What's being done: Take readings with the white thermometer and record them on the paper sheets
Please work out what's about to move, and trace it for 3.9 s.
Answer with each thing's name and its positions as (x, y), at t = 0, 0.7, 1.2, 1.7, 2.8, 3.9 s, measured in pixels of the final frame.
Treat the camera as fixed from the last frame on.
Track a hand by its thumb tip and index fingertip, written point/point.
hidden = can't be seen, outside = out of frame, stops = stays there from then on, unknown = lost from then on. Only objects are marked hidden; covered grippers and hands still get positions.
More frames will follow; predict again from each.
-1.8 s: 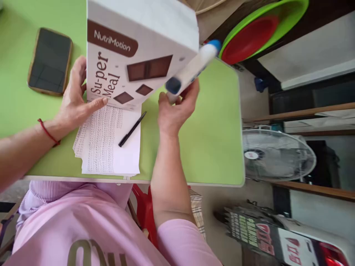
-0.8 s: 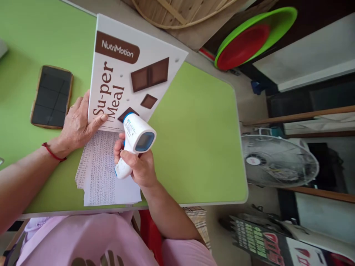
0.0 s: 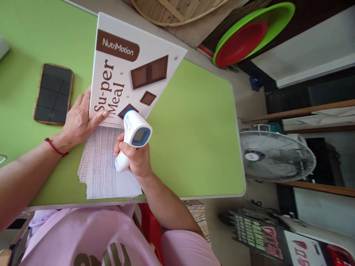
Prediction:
white and blue infrared thermometer: (132, 138) (133, 136) (176, 123) (163, 120) (168, 132) (168, 132)
black pen: (134, 150) (134, 150) (134, 150) (134, 150) (143, 173) (157, 141)
white NutriMotion Super Meal box: (131, 73) (131, 72) (134, 77) (133, 80) (138, 77) (144, 90)
left hand: (110, 114)/(105, 92) (110, 115)/(104, 90) (111, 116)/(104, 85) (111, 120)/(102, 85) (108, 113)/(97, 76) (109, 128)/(103, 86)
right hand: (116, 142)/(118, 141) (117, 141)/(117, 135) (152, 135)/(159, 125) (165, 129)/(166, 117) (123, 167)/(132, 161) (142, 134)/(132, 133)

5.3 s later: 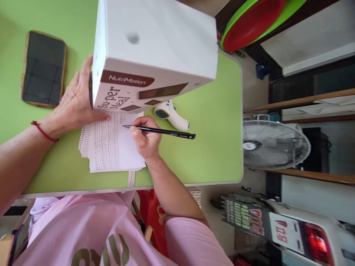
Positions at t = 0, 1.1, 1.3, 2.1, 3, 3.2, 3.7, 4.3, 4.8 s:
black pen: (159, 131) (152, 137) (152, 137) (153, 136) (159, 135) stops
left hand: (113, 118)/(106, 77) (114, 119)/(102, 74) (111, 118)/(103, 71) (109, 119)/(105, 69) (110, 117)/(101, 64) (109, 118)/(102, 63) (108, 119)/(99, 58) (108, 118)/(98, 57) (109, 119)/(102, 62)

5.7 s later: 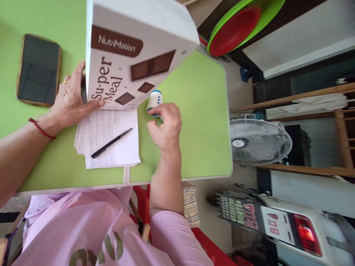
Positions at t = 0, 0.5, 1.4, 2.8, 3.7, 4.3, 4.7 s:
white and blue infrared thermometer: (155, 102) (177, 97) (131, 112) (130, 112) (130, 113) (163, 100) (149, 109)
white NutriMotion Super Meal box: (135, 56) (125, 44) stops
left hand: (107, 103)/(92, 68) (101, 92)/(93, 77) (102, 92)/(94, 83) (102, 94)/(97, 79) (104, 90)/(94, 79) (102, 96)/(88, 71) (104, 96)/(90, 72)
right hand: (149, 123)/(142, 114) (158, 112)/(161, 101) (121, 121)/(118, 125) (120, 123)/(119, 127) (121, 124)/(119, 126) (148, 116)/(148, 110) (150, 120)/(152, 106)

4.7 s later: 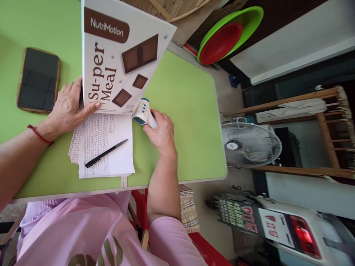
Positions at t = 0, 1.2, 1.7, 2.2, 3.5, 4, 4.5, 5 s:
black pen: (106, 153) (158, 133) (144, 134) (143, 130) (139, 138) (139, 138) (142, 135) (139, 134)
white NutriMotion Super Meal box: (122, 58) (128, 62) stops
right hand: (146, 125)/(148, 112) (128, 138)/(130, 139) (119, 128)/(123, 127) (119, 126)/(121, 125) (116, 132)/(116, 131) (117, 133)/(118, 131) (119, 128)/(122, 132) (118, 128)/(120, 132)

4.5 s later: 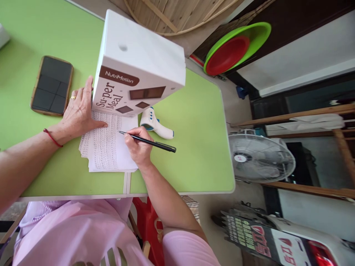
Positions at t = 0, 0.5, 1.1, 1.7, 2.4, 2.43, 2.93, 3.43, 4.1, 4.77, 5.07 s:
white and blue infrared thermometer: (156, 125) (156, 125) (156, 125) (156, 125) (156, 125) (156, 125) (156, 125) (156, 125) (156, 125) (150, 121) (157, 115)
black pen: (148, 141) (144, 140) (143, 141) (145, 141) (145, 142) (145, 142) (146, 141) (147, 140) (154, 144) (110, 153) (110, 153)
white NutriMotion Super Meal box: (138, 70) (138, 70) (138, 70) (138, 70) (138, 70) (138, 70) (138, 70) (138, 70) (138, 70) (133, 62) (128, 65)
left hand: (104, 126)/(96, 83) (104, 126)/(99, 86) (105, 126)/(98, 86) (104, 127)/(98, 86) (107, 127)/(98, 86) (107, 127)/(98, 86) (107, 127)/(98, 87) (107, 127)/(99, 87) (107, 114)/(102, 81) (105, 100)/(88, 74) (103, 103)/(98, 82)
right hand: (125, 133)/(127, 137) (124, 133)/(125, 137) (122, 133)/(125, 138) (124, 133)/(127, 138) (126, 134)/(128, 139) (126, 133)/(128, 139) (127, 133)/(129, 138) (128, 132)/(129, 137) (137, 131)/(136, 132) (151, 132)/(154, 114) (151, 127)/(159, 115)

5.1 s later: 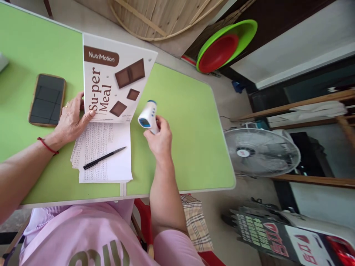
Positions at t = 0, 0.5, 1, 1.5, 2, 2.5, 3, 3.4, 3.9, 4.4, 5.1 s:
white and blue infrared thermometer: (150, 119) (126, 128) (122, 128) (122, 128) (130, 130) (144, 130) stops
black pen: (105, 157) (105, 157) (105, 157) (105, 157) (105, 157) (105, 157) (105, 157) (154, 131) (143, 140) (136, 146) (137, 145)
white NutriMotion Super Meal box: (115, 78) (116, 80) (114, 80) (115, 79) (116, 78) (119, 85) (123, 84) stops
left hand: (96, 113)/(91, 93) (96, 113)/(90, 97) (95, 113)/(90, 99) (96, 113)/(90, 98) (98, 113)/(92, 97) (97, 117)/(93, 94) (104, 139)/(93, 97) (107, 133)/(91, 91) (103, 130)/(92, 93) (108, 132)/(92, 96) (107, 140)/(93, 93)
right hand: (146, 131)/(152, 118) (120, 138)/(118, 137) (114, 137)/(115, 136) (114, 139)/(117, 136) (117, 145)/(123, 136) (145, 141)/(145, 127) (125, 148)/(120, 146) (126, 144)/(129, 145) (122, 136)/(125, 136) (116, 139)/(121, 144) (120, 138)/(122, 143)

